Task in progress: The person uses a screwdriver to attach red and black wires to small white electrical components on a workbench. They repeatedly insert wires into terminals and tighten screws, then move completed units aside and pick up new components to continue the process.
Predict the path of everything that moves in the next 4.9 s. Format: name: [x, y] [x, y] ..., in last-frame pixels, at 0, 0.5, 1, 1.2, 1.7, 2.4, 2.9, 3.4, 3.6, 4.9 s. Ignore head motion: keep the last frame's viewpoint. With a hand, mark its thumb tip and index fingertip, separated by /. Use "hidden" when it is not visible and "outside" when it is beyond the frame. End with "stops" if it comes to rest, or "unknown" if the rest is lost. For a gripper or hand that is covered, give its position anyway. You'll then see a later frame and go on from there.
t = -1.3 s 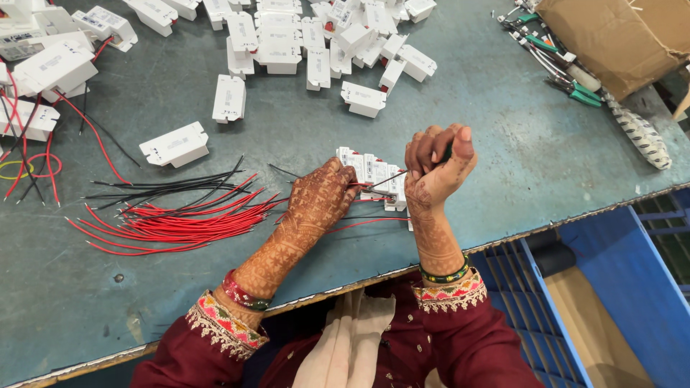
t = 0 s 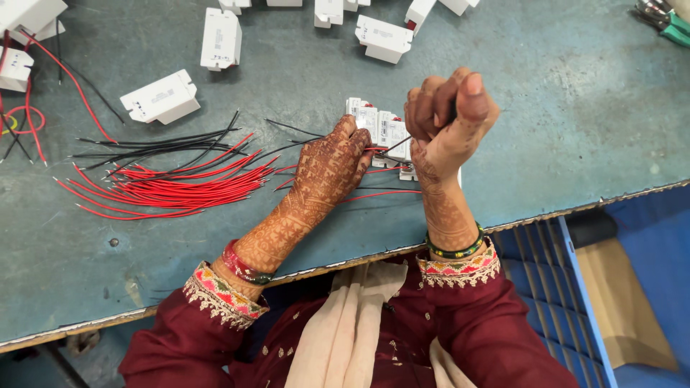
green-handled screwdriver: [420, 133] [421, 153] [368, 136] [366, 135] [358, 132] [351, 109] [365, 100] [565, 159] [547, 184] [526, 192]
bunch of white wired components: [386, 138] [386, 138] [386, 138] [386, 138] [386, 138] [386, 138] [386, 138] [386, 138] [401, 148] [404, 144]
left hand: [371, 157]/[362, 145] [331, 135]/[325, 130] [334, 142]/[328, 135] [334, 147]/[326, 142] [332, 145]/[321, 137] [333, 144]/[324, 136] [338, 139]/[330, 135] [365, 167]/[343, 119] [378, 191]/[372, 136] [408, 197]/[406, 173]
right hand: [482, 84]/[448, 122] [493, 82]/[454, 121] [466, 60]/[429, 102] [462, 61]/[428, 104] [450, 61]/[418, 103] [423, 51]/[401, 97] [423, 58]/[401, 100] [650, 125]/[586, 152] [630, 156]/[596, 173] [604, 153]/[577, 168]

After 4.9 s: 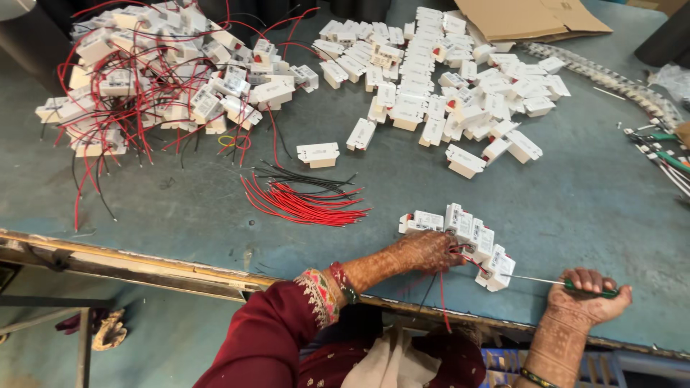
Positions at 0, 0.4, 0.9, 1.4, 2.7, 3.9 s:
green-handled screwdriver: [565, 285] [571, 285] [566, 289] [556, 284] [557, 262] [533, 233]
bunch of white wired components: [464, 237] [463, 243] [452, 258] [337, 185] [273, 113] hidden
left hand: [463, 265]/[464, 250] [474, 268]/[462, 253] [443, 273]/[455, 268] [303, 165]/[318, 163] [314, 144]/[314, 127] [412, 282]/[423, 267]
right hand: [641, 282]/[614, 283] [637, 280]/[615, 281] [638, 283]/[615, 286] [633, 284]/[606, 286] [629, 276]/[611, 267] outside

